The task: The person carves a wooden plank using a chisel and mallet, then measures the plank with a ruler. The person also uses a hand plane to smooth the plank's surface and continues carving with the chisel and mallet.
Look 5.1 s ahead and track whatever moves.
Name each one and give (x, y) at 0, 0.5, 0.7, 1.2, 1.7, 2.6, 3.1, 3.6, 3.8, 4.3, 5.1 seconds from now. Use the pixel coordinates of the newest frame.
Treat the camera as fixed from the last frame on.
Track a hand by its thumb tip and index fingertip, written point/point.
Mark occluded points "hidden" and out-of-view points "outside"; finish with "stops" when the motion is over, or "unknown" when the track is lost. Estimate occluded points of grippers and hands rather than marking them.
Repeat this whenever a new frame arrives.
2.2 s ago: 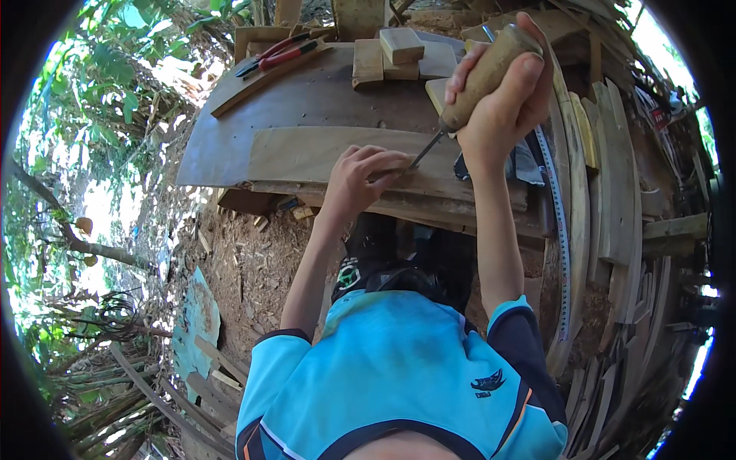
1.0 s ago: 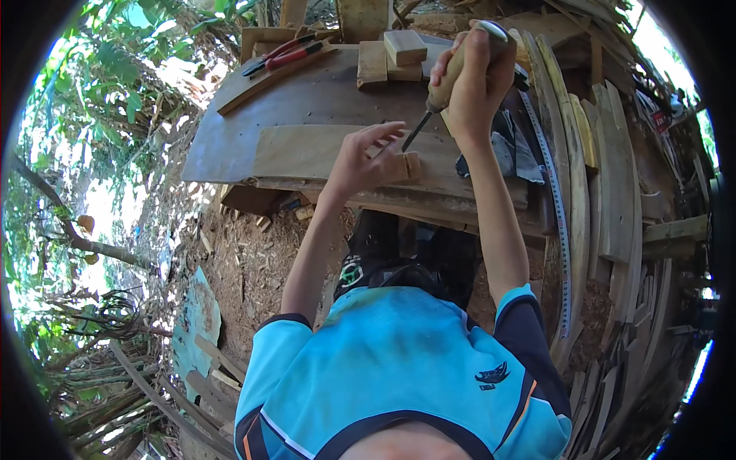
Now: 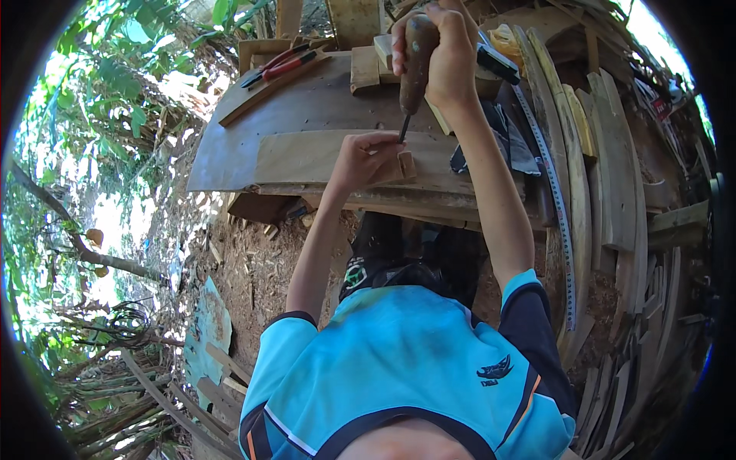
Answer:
wooden-handled chisel: (412, 87) (407, 88) (406, 89) (402, 89) (401, 101) (414, 89) (404, 78) (397, 76) (405, 78) (340, 97) (344, 103)
pale wooden block mallet: (442, 117) (442, 117) (442, 117) hidden hidden (458, 103) hidden hidden hidden (445, 80) (434, 138)
left hand: (399, 147)/(401, 135) (399, 149)/(403, 142) (401, 149)/(405, 142) (349, 89)/(349, 44) (404, 44)/(424, 33) (450, 71)/(440, 64) (435, 66)/(427, 64) (434, 70)/(426, 71) (435, 77)/(426, 72) (325, 46)/(318, 54) (330, 52)/(320, 61)
right hand: outside outside outside (405, 13)/(386, 30) (439, 43)/(406, 38) (459, 77)/(467, 59) unknown

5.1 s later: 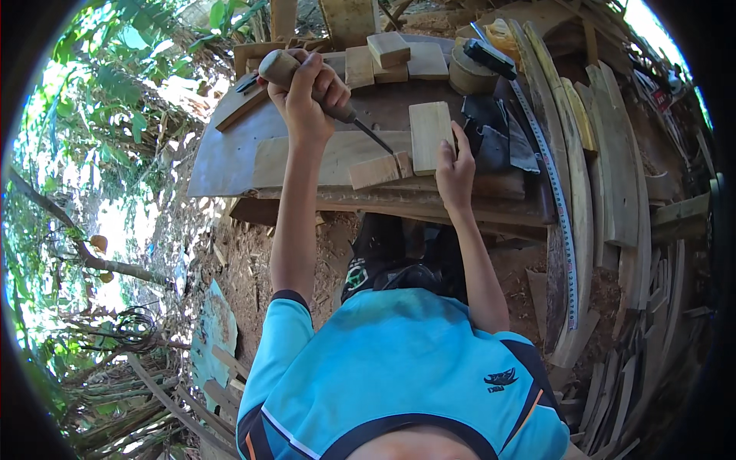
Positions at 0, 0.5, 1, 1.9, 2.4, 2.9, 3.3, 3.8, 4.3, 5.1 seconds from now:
wooden-handled chisel: (333, 107) (329, 109) (319, 126) (310, 170) (312, 167) (315, 165) (311, 159) (308, 153) (299, 151) hidden
left hand: (317, 56)/(308, 65) (308, 64)/(298, 67) (289, 96)/(289, 100) (258, 178)/(260, 169) (261, 173)/(265, 165) (270, 171)/(270, 161) unknown

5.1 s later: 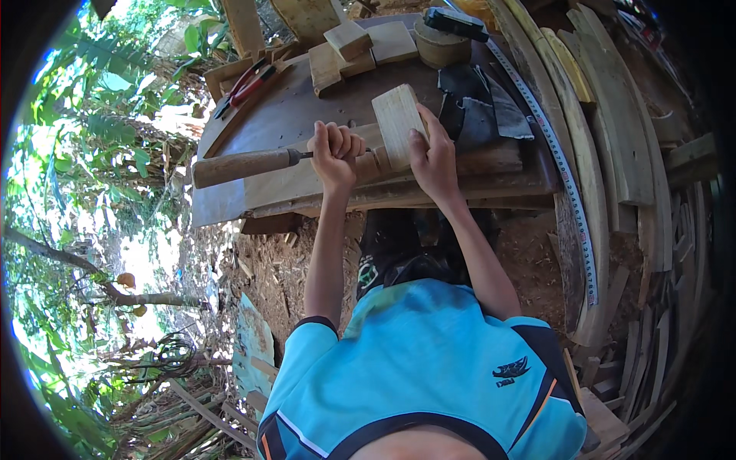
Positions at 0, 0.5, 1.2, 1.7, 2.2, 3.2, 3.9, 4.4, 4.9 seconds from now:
wooden-handled chisel: hidden hidden (291, 147) (306, 116) (329, 91) (345, 85) (295, 89) (313, 101) (305, 99)
pale wooden block mallet: (399, 124) (399, 124) (400, 124) (425, 75) hidden hidden (412, 3) (433, 114) (436, 116)

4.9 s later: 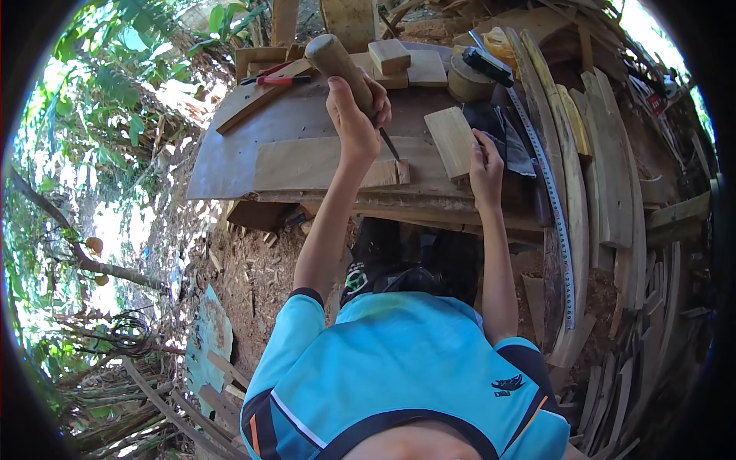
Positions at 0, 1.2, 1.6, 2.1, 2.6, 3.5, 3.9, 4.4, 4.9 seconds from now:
wooden-handled chisel: (359, 94) (372, 94) (363, 92) (377, 91) (400, 92) (455, 124) (485, 145) (489, 133) (467, 124)
pale wooden block mallet: (452, 143) hidden hidden (358, 26) hidden hidden (462, 153) stops
red-handled pliers: (274, 78) (274, 78) (274, 78) (274, 78) (274, 78) (274, 78) (272, 70) (293, 100) (282, 112)
left hand: (322, 78)/(366, 82) (353, 100)/(387, 94) (347, 100)/(381, 96) (365, 109)/(389, 97) (405, 97)/(406, 101) (377, 110)/(385, 88) (285, 85)/(286, 76) (304, 119)/(304, 104) (325, 128)/(320, 111)

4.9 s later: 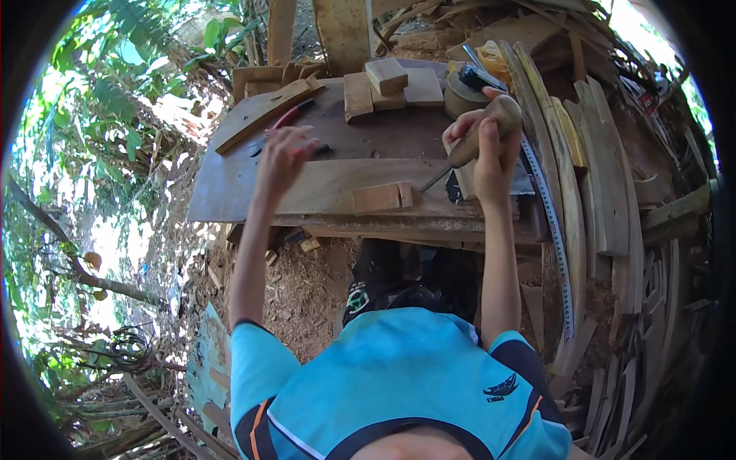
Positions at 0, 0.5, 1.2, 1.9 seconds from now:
wooden-handled chisel: (467, 149) (462, 126) (427, 110) (430, 114)
small notched wood block: (382, 198) (393, 196) (398, 199) (402, 200)
left hand: (324, 151)/(319, 134) (398, 203)/(396, 170) (401, 204)/(407, 179) (400, 205)/(407, 185)
right hand: (488, 113)/(483, 93) (494, 70)/(483, 51) (425, 45)/(426, 48) (421, 50)/(425, 50)

